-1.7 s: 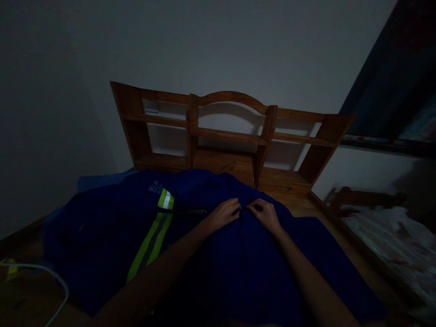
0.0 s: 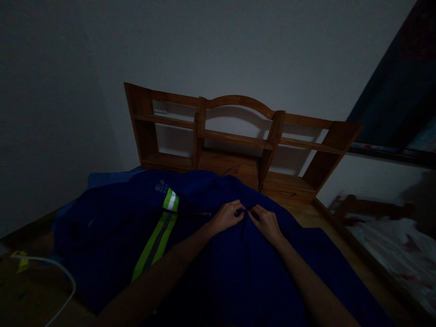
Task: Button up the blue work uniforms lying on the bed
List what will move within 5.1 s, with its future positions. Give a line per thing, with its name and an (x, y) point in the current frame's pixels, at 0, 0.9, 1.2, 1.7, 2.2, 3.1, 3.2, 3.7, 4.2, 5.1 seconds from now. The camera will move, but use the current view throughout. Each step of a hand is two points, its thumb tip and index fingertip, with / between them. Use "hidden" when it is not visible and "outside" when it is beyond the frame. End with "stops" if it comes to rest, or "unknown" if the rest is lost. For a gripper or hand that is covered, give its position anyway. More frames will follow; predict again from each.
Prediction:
left hand: (244, 214)/(248, 211) (244, 211)/(247, 212) (243, 209)/(245, 210) (244, 208)/(243, 208) (262, 216)/(260, 213) (272, 216)/(270, 219) (270, 215)/(268, 217) (266, 216)/(267, 215) (270, 219)/(270, 218) (269, 217)/(270, 214)
right hand: (251, 213)/(251, 216) (250, 211)/(251, 214) (250, 210)/(251, 214) (273, 198)/(272, 204) (289, 213)/(293, 222) (304, 199)/(300, 197) (290, 203)/(286, 202) (275, 219)/(271, 217) (276, 214)/(272, 214) (275, 211)/(273, 211)

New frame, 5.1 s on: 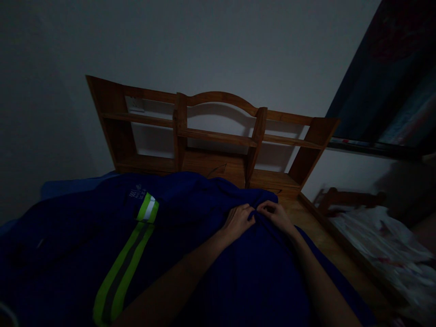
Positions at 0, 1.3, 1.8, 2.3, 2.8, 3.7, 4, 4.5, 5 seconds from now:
left hand: (254, 217)/(255, 213) (253, 215)/(254, 211) (255, 214)/(255, 214) (255, 211)/(257, 210) (256, 213)/(257, 210) (255, 214)/(258, 209) (254, 213)/(258, 209) (254, 212)/(257, 210) (241, 202)/(244, 200)
right hand: (260, 209)/(259, 210) (261, 211)/(261, 212) (261, 209)/(261, 210) (264, 209)/(262, 210) (263, 210)/(261, 212) (262, 210)/(261, 210) (262, 210)/(261, 210) (261, 210)/(261, 211) (271, 202)/(269, 203)

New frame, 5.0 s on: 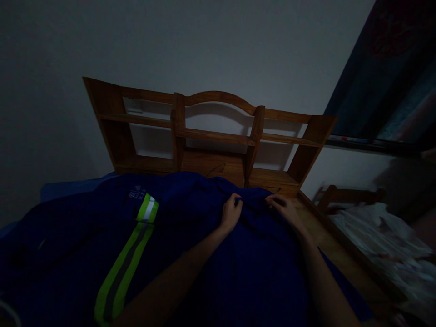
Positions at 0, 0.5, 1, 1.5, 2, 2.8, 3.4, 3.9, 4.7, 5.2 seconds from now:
left hand: (240, 201)/(242, 199) (233, 199)/(235, 196) (256, 211)/(263, 205) (258, 213)/(261, 212) (259, 215)/(262, 213) (258, 217)/(261, 217) (258, 219)/(259, 218) (259, 218)/(261, 216) (260, 219)/(260, 213) (258, 214)/(261, 212)
right hand: (269, 201)/(267, 201) (265, 217)/(261, 212) (268, 212)/(266, 202) (267, 213)/(265, 209) (266, 216)/(268, 215) (265, 217)/(267, 214) (263, 214)/(268, 219) (265, 217)/(265, 214) stops

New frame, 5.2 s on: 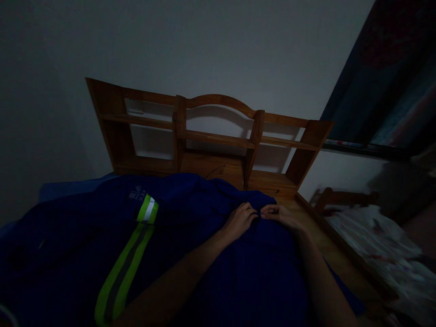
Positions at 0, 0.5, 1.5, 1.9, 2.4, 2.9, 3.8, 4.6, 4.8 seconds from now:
left hand: (257, 216)/(260, 214) (257, 216)/(260, 213) (256, 212)/(256, 211) (255, 212)/(256, 212) (255, 212)/(257, 211) (251, 207)/(253, 207) (253, 206)/(254, 209) (255, 206)/(255, 209) (257, 207)/(256, 209)
right hand: (263, 217)/(262, 213) (264, 217)/(262, 213) (263, 218)/(258, 214) (262, 218)/(258, 215) (263, 215)/(261, 215) (264, 216)/(260, 210) (264, 212)/(263, 210) (265, 209)/(264, 209) (267, 208)/(266, 207)

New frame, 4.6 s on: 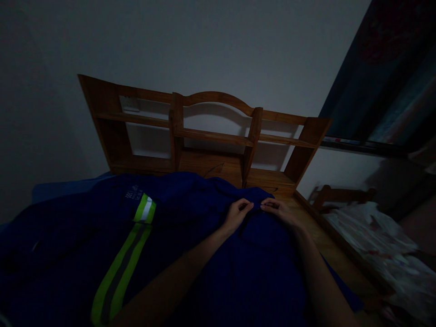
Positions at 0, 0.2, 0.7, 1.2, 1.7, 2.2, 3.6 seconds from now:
dark blue work coat with reflective stripes: (193, 254) (193, 254) (194, 254) (193, 254) (193, 254) (193, 254) (186, 262)
left hand: (253, 204)/(253, 208) (255, 205)/(255, 208) (251, 205)/(252, 204) (254, 205)/(254, 206) (257, 208)/(256, 207) (256, 208)/(251, 208) (214, 222)/(214, 203)
right hand: (263, 207)/(262, 207) (266, 206)/(264, 205) (266, 204)/(265, 206) (263, 205)/(262, 205) (263, 204)/(263, 206) (262, 204)/(264, 206) (278, 205)/(285, 214)

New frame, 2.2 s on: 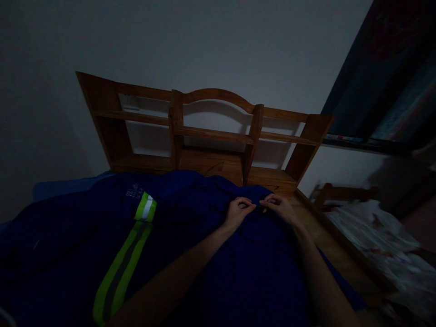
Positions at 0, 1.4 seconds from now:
dark blue work coat with reflective stripes: (194, 253) (187, 260)
left hand: (257, 206)/(252, 206) (215, 221)/(214, 201)
right hand: (263, 202)/(265, 204) (280, 203)/(287, 212)

